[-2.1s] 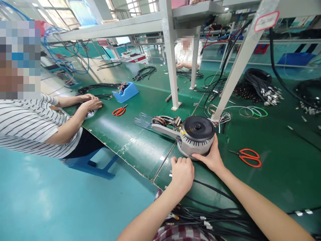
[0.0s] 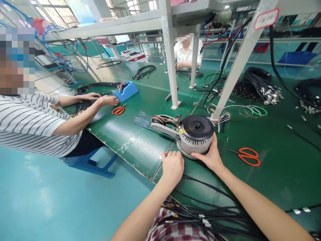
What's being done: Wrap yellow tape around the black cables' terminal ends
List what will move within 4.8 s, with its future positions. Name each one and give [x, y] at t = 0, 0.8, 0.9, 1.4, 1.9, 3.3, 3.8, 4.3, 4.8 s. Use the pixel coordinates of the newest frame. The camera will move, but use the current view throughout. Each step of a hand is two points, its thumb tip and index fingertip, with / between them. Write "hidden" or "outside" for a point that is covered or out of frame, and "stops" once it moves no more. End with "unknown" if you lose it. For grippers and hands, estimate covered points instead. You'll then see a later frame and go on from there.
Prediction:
left hand: [181, 157]/[182, 161] [188, 161]/[187, 165] [184, 158]/[183, 162] [184, 159]/[183, 162] [185, 160]/[185, 163] [186, 160]/[186, 164] [183, 158]/[183, 162] [181, 157]/[181, 161] [180, 157]/[180, 161]

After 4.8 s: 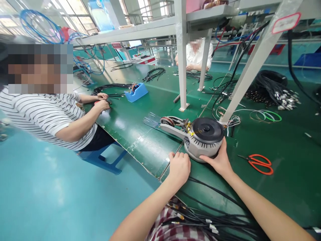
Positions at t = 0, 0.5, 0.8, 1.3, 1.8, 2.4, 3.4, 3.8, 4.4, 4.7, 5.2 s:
left hand: [188, 159]/[187, 162] [188, 159]/[187, 162] [195, 164]/[194, 167] [197, 164]/[196, 167] [194, 162]/[193, 165] [195, 163]/[194, 166] [192, 161]/[193, 164] [188, 157]/[187, 162] [189, 159]/[189, 163] [194, 162]/[193, 166] [196, 164]/[196, 167]

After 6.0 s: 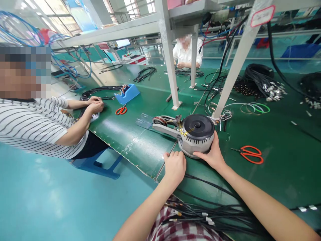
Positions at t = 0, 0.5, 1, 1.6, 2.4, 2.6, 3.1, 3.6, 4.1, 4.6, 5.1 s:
strip of yellow tape: hidden hidden hidden hidden hidden hidden [178, 132] [176, 132] [195, 135] [197, 178] [199, 181]
left hand: [182, 156]/[183, 160] [184, 157]/[184, 161] [188, 159]/[187, 163] [184, 157]/[184, 161] [183, 156]/[183, 160] [182, 156]/[179, 161] [167, 155]/[165, 162] [165, 155]/[162, 162] [165, 155]/[163, 162] [197, 182]/[197, 177] [201, 180]/[200, 182]
right hand: [194, 153]/[213, 129] [194, 153]/[213, 129] [194, 153]/[214, 129] [194, 153]/[214, 129] [194, 153]/[214, 129] [194, 153]/[213, 130] [190, 148]/[193, 132] [180, 136]/[180, 136] [194, 141]/[199, 139] [199, 186]/[200, 182] [203, 191]/[201, 194]

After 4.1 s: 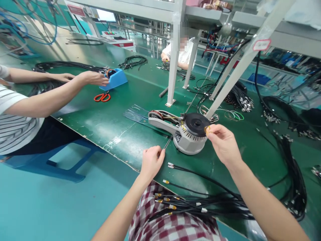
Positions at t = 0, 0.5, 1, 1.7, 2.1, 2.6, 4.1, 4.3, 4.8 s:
strip of yellow tape: [206, 130] [205, 169] [206, 171] [202, 166] [205, 172] [210, 160] [208, 136] stops
left hand: [164, 150]/[161, 157] [207, 172]/[203, 169] [208, 171]/[205, 173] [203, 164]/[202, 168] [208, 171]/[205, 173] [213, 166]/[208, 166] [210, 141]/[206, 143] stops
right hand: [206, 136]/[209, 134] [206, 176]/[207, 172] [208, 180]/[207, 183] [210, 176]/[207, 176] [207, 171]/[204, 167] [210, 156]/[211, 157] [242, 157]/[236, 150] [239, 154]/[232, 149] [231, 153]/[232, 156]

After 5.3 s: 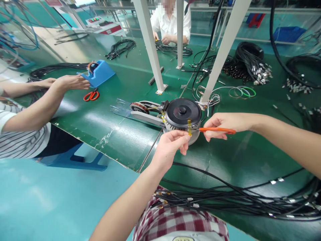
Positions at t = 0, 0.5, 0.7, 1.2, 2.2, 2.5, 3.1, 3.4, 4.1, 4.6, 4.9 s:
orange-handled scissors: [213, 130] [210, 129] [210, 129] [210, 129] [208, 127] [207, 129] [233, 142] stops
strip of yellow tape: [190, 129] [189, 129] [190, 129] [191, 130] [190, 131] [190, 136] [192, 174] [185, 185] [179, 203] [176, 206] [179, 203]
left hand: [192, 136]/[190, 138] [192, 136]/[189, 138] [192, 136]/[190, 138] [193, 138]/[191, 139] [193, 139]/[191, 140] [194, 140]/[191, 142] [189, 175]/[193, 176] [180, 188]/[186, 183] [175, 213]/[177, 208] [179, 210]/[180, 204] [179, 202]/[180, 204]
right hand: [204, 137]/[211, 144] [204, 136]/[206, 139] [206, 137]/[206, 139] [206, 140]/[207, 137] [206, 139]/[206, 136] [206, 141]/[211, 136] [218, 165]/[213, 156] [188, 188]/[182, 180] [184, 201]/[183, 188] [182, 206]/[177, 187] [183, 205]/[177, 192]

